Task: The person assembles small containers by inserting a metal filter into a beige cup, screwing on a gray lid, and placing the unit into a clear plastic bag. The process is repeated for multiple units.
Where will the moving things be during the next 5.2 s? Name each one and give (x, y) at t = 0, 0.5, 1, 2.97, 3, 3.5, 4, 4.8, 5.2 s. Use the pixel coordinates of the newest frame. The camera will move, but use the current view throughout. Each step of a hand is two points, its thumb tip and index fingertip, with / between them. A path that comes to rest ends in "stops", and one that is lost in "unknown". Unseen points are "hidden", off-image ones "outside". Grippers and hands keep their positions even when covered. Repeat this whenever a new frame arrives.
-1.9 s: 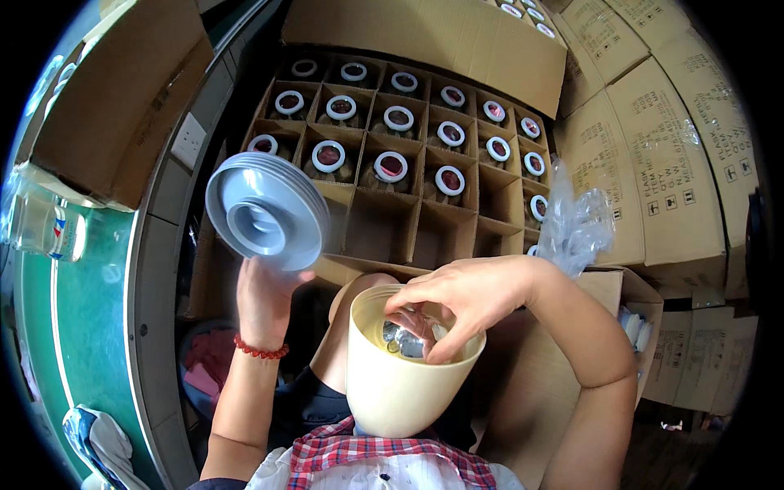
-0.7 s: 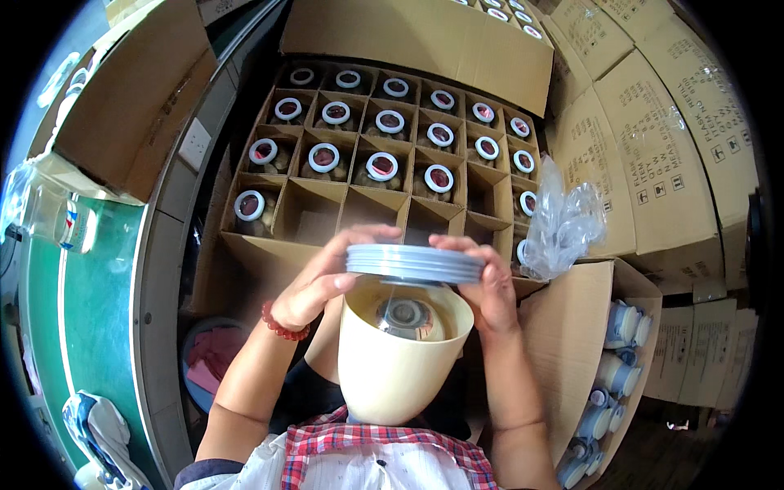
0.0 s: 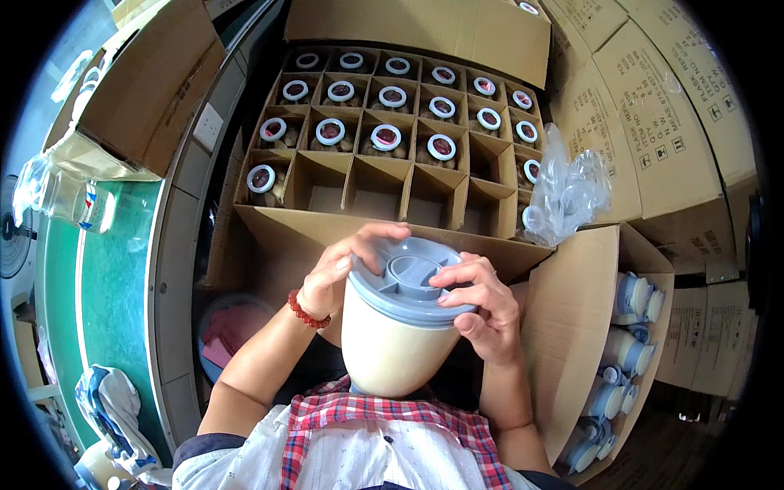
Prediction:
beige flask shell: (399, 339) (417, 342) (413, 340) (401, 334) (404, 334) (409, 342) (415, 342) (412, 342) (413, 356)
gray screw lid: (414, 277) (422, 273) (415, 271) (414, 270) (420, 271) (427, 281) (450, 281) (432, 280) (440, 297)
left hand: (344, 260)/(378, 275) (419, 308)/(412, 295) (418, 291)/(414, 296) (357, 260)/(375, 281) (357, 252)/(374, 275) (361, 288)/(376, 304) (426, 324)/(424, 321) (379, 243)/(389, 269) (415, 332)/(422, 327)
right hand: (452, 320)/(445, 304) (496, 246)/(461, 276) (503, 249)/(438, 279) (488, 286)/(457, 265) (489, 291)/(462, 266) (492, 277)/(451, 264) (481, 232)/(426, 240) (500, 280)/(466, 260) (498, 247)/(430, 249)

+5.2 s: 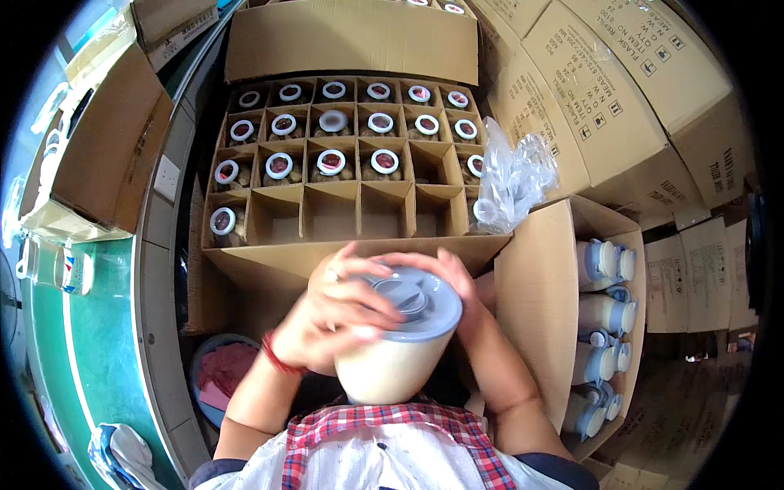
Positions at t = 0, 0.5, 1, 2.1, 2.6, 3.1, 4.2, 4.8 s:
beige flask shell: (390, 361) (380, 357) (384, 401) (382, 321) (382, 321) (383, 325) (349, 311) (40, 356)
gray screw lid: (404, 303) (384, 296) (417, 355) (390, 260) (390, 260) (389, 257) hidden hidden
clear plastic bag: hidden hidden hidden (476, 160) (420, 174) (398, 211) (346, 302) (40, 358)
left hand: (380, 338)/(386, 332) (346, 261)/(352, 238) (355, 318)/(363, 317) (423, 170)/(429, 203) (409, 196)/(396, 203) (327, 278)/(336, 278) (298, 395)/(316, 378) (59, 414)/(61, 415)
right hand: (445, 245)/(384, 261) (402, 313)/(389, 295) (429, 404)/(436, 363) (490, 194)/(491, 190) (441, 206)/(449, 192) (436, 277)/(430, 277) (584, 377)/(587, 368) (614, 315)/(619, 304)

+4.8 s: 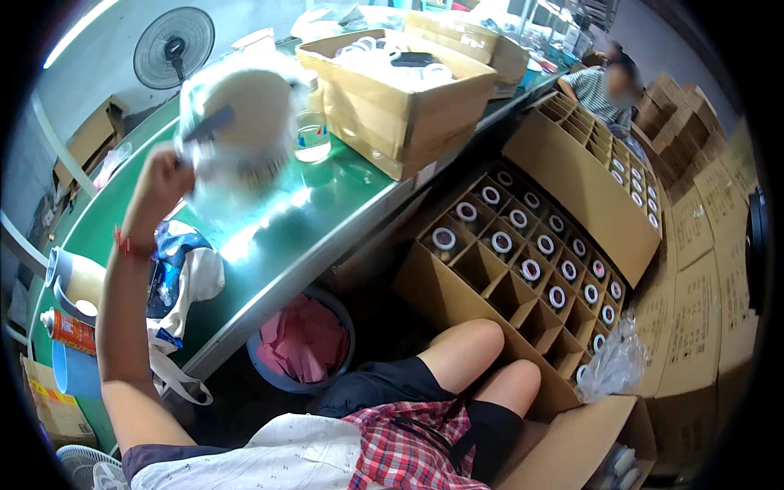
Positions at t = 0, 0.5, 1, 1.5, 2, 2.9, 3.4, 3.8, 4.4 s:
beige flask shell: (241, 129) (190, 136) (218, 111) stops
clear plastic bag: (241, 129) (181, 121) (214, 100) stops
beige flask shell: hidden hidden (534, 342) (502, 400) (502, 400) (498, 399) (502, 379) stops
gray screw lid: hidden hidden (548, 283) (537, 367) (541, 362) (544, 362) (554, 347) (553, 325) (537, 245)
left hand: (191, 170)/(193, 173) (183, 105)/(168, 105) (488, 243)/(503, 216) (540, 312)/(547, 320) (524, 390)/(531, 362) (528, 387)/(547, 351) (539, 335)/(556, 310) (543, 322)/(540, 298) (519, 249)/(520, 248)
right hand: outside (624, 444)/(630, 440) (556, 394)/(548, 374) (568, 361)/(551, 351) (556, 318)/(520, 302) (562, 321)/(530, 314) (581, 322)/(560, 312) (571, 295)/(549, 289) (539, 271)/(556, 239)

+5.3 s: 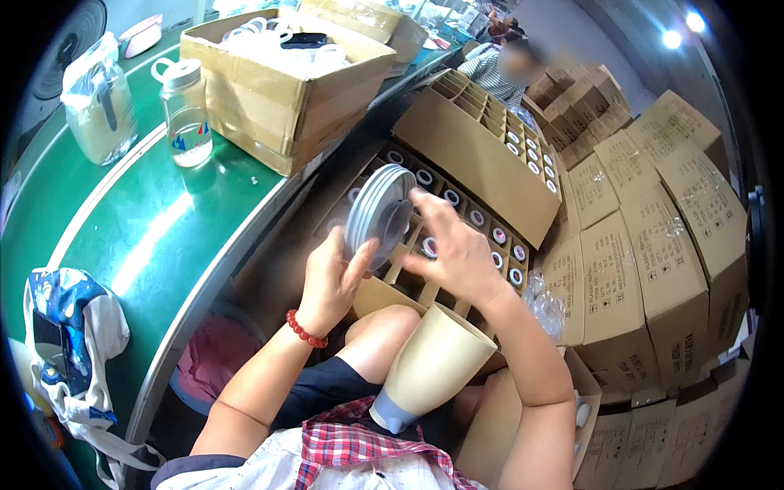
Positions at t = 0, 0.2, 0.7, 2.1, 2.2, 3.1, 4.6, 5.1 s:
gray screw lid: (381, 219) (379, 218) (284, 264) (398, 221) (408, 218) (404, 245) (467, 318) (461, 323)
silver flask liner: hidden hidden (339, 232) (455, 261) (459, 268) (461, 314) hidden hidden
left hand: (369, 244)/(363, 242) (374, 259)/(358, 232) (279, 271)/(300, 277) (426, 231)/(454, 242) (430, 232)/(457, 246) (426, 267)/(442, 279) (442, 300)/(445, 313) (430, 303)/(435, 320)
right hand: (402, 241)/(418, 198) (407, 197)/(395, 252) (350, 251)/(343, 232) (500, 284)/(508, 262) (504, 265)/(503, 253) (464, 334)/(452, 313) (497, 346)/(481, 338) (480, 342)/(472, 340)

